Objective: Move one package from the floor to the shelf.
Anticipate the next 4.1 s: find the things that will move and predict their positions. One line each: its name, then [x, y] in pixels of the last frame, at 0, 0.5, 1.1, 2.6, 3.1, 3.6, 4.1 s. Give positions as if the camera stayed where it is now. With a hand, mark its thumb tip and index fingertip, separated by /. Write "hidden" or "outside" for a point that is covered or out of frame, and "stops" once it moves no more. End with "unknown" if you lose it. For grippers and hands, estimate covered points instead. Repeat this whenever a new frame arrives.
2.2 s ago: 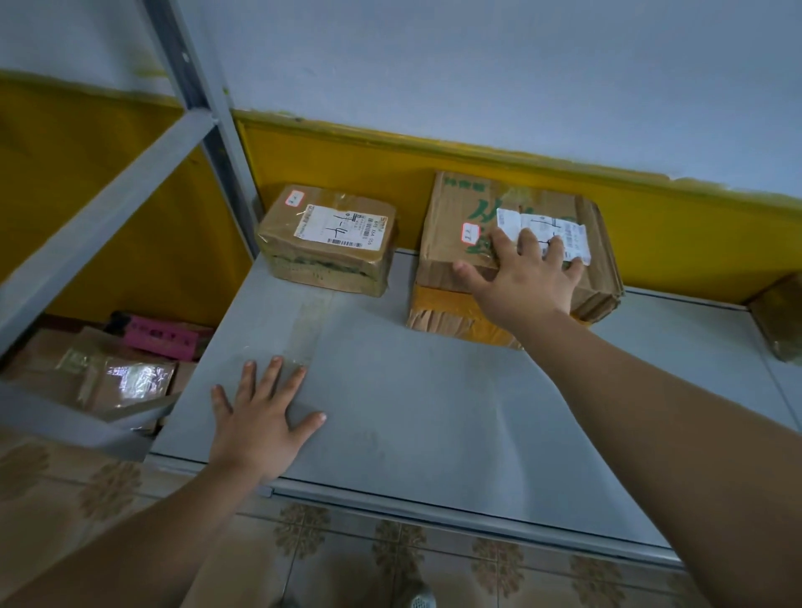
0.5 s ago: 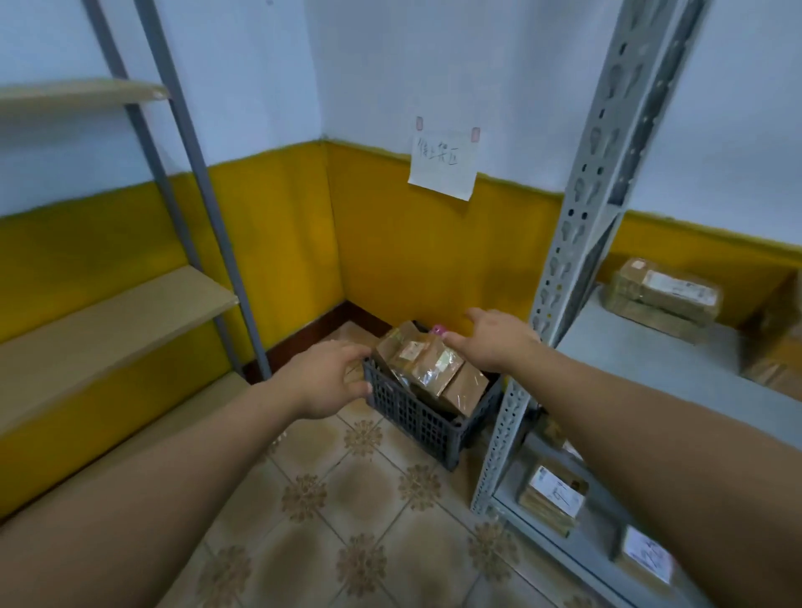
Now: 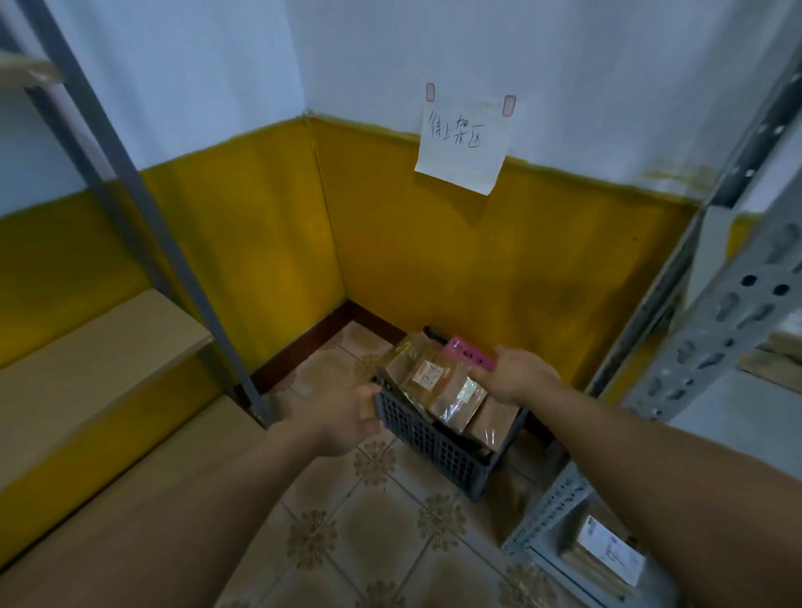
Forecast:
taped cardboard box with red stripe and two red stickers: [444, 387] [444, 387] [436, 387] [442, 323] [385, 249] [392, 189] hidden
left hand: [384, 419]/[379, 386] [375, 350]/[378, 339] [411, 371]/[412, 364] [403, 317]/[401, 294] [338, 216]/[334, 184] [290, 180]/[287, 164] unknown
right hand: [463, 364]/[491, 346] [446, 330]/[469, 331] [447, 372]/[470, 360] [448, 304]/[492, 297] [390, 236]/[441, 194] [366, 175]/[469, 161] unknown

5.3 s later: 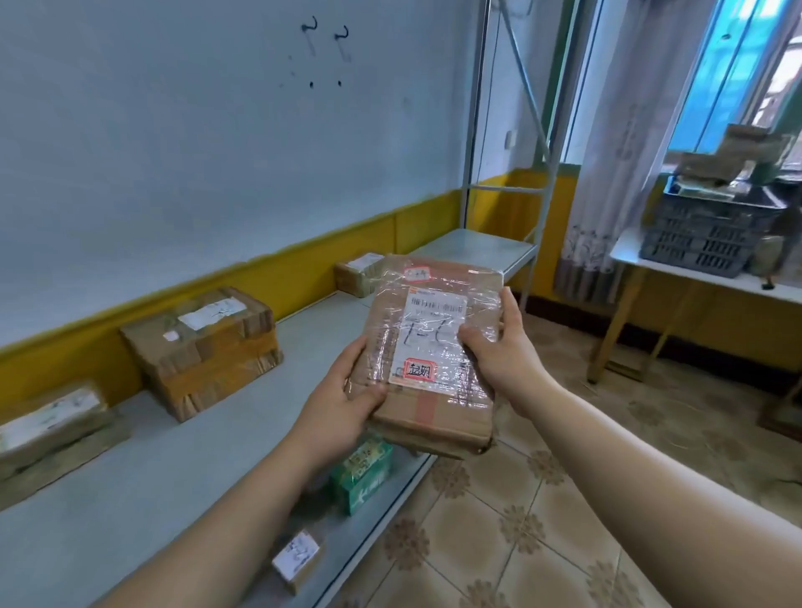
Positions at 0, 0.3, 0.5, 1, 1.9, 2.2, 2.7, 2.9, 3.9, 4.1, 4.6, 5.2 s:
taped cardboard box with red stripe and two red stickers: [432, 351] [437, 318] [463, 290] [457, 272] [448, 251] [451, 241] [431, 235] [426, 232] [427, 230] [429, 231] [429, 231] hidden
left hand: [382, 381]/[369, 329] [407, 332]/[389, 296] [439, 296]/[421, 270] [432, 273]/[423, 256] [416, 256]/[399, 260] [423, 294]/[402, 296] [424, 296]/[400, 295] [428, 291]/[400, 295] [423, 299]/[399, 296] [425, 286]/[406, 291] [447, 288]/[419, 290] [419, 502]/[364, 532]
right hand: [459, 322]/[503, 282] [459, 294]/[488, 265] [483, 267]/[507, 245] [470, 256]/[489, 239] [449, 249]/[439, 242] [445, 248]/[435, 241] [424, 240]/[416, 235] [418, 237]/[409, 232] [418, 235]/[410, 232] [418, 234]/[411, 230] [407, 257]/[379, 255] [331, 489]/[266, 489]

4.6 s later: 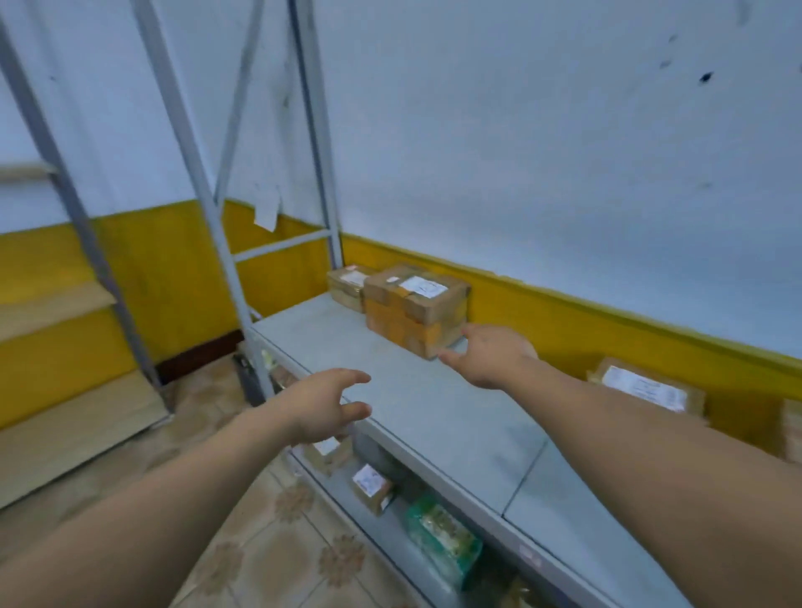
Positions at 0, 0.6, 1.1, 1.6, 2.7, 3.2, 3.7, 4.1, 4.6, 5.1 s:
plain brown box with 1-5 label and yellow mark: hidden hidden hidden [286, 377] [286, 377] [286, 376] [288, 381] [279, 362] [247, 296] [201, 208]
left hand: [373, 403]/[372, 371] [132, 367]/[136, 343] [101, 321]/[103, 309] [127, 305]/[135, 300] [239, 317]/[249, 317] [265, 357]/[272, 356] [269, 364]/[276, 360] [255, 346]/[262, 339] [223, 279]/[231, 270] [170, 210]/[180, 201]
right hand: [438, 347]/[462, 330] [170, 331]/[197, 316] [137, 302]/[157, 298] [180, 299]/[197, 301] [258, 325]/[274, 330] [282, 361]/[301, 350] [286, 361]/[305, 365] [272, 345]/[286, 354] [236, 279]/[255, 285] [180, 197]/[191, 187]

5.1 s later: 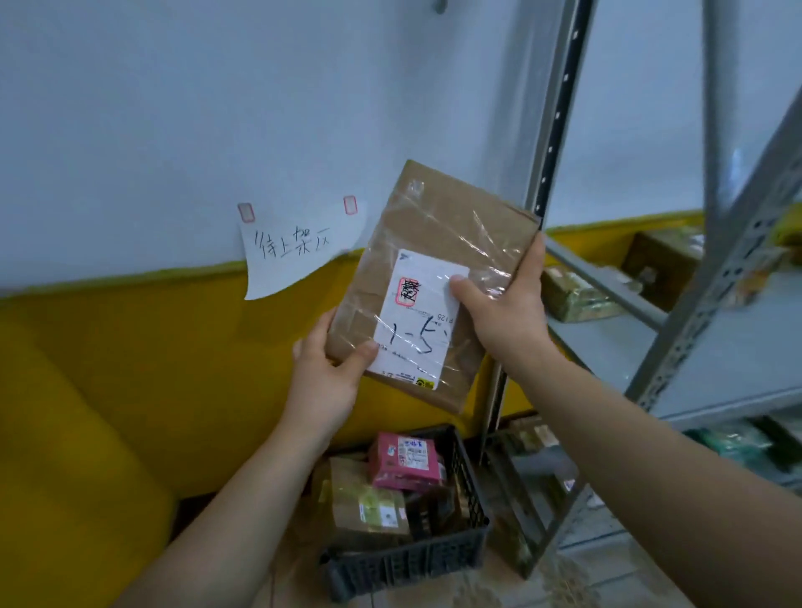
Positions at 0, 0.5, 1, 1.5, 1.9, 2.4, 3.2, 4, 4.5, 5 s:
plain brown box with 1-5 label and yellow mark: [432, 286] outside outside outside outside outside outside outside outside outside
left hand: [372, 337]/[341, 302] outside outside outside outside outside outside outside outside outside
right hand: [458, 273]/[548, 225] outside outside outside outside outside outside outside outside outside

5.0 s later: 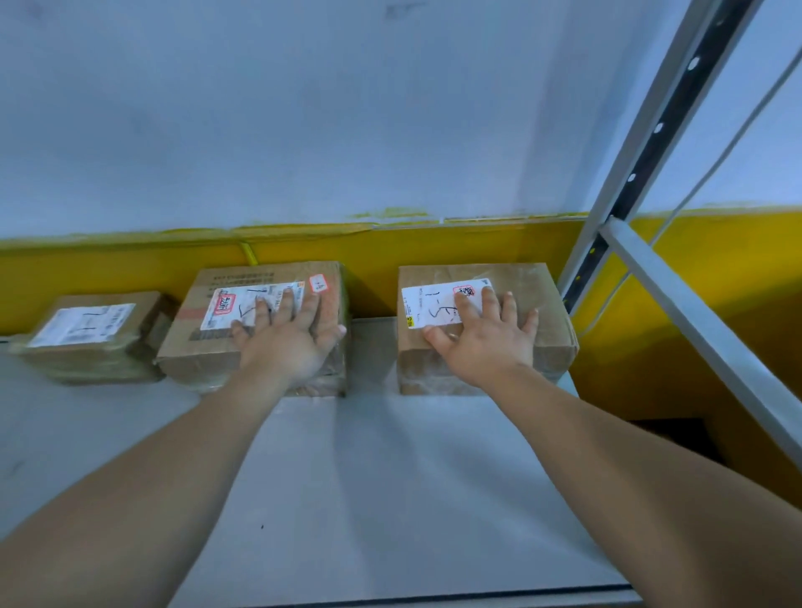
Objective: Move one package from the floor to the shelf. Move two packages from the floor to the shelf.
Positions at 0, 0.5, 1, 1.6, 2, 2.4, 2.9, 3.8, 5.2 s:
left hand: [340, 319]/[312, 285] [342, 324]/[315, 287] [153, 450]/[130, 365] unknown
right hand: [427, 325]/[460, 290] [426, 316]/[457, 282] [208, 336]/[254, 284] unknown

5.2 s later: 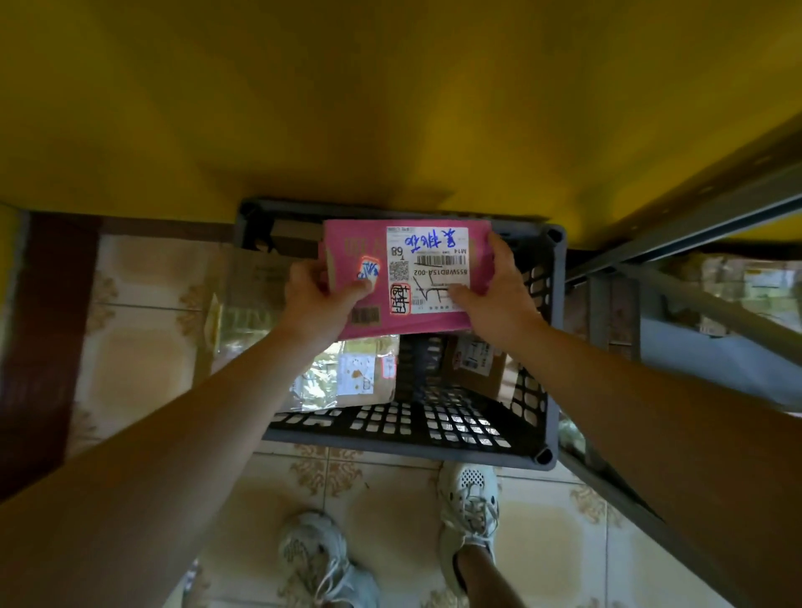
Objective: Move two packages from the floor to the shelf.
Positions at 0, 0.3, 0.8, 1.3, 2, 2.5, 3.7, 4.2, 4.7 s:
pink box with white label: [406, 276] [397, 256] [382, 302] [383, 303] [350, 283] [340, 278] [127, 287] hidden hidden
small taped brown box with 1-4 label: hidden hidden hidden [467, 297] [448, 289] [446, 292] [495, 296] hidden hidden
left hand: [375, 281]/[334, 263] [356, 291]/[297, 243] [353, 318]/[339, 264] [363, 327]/[350, 280] [341, 306]/[326, 265] [333, 305]/[322, 266] [20, 327]/outside unknown
right hand: [448, 289]/[485, 231] [443, 249]/[501, 228] [418, 264]/[449, 224] [460, 333]/[478, 315] [449, 308]/[486, 278] [469, 305]/[483, 284] [579, 297]/[711, 152] unknown

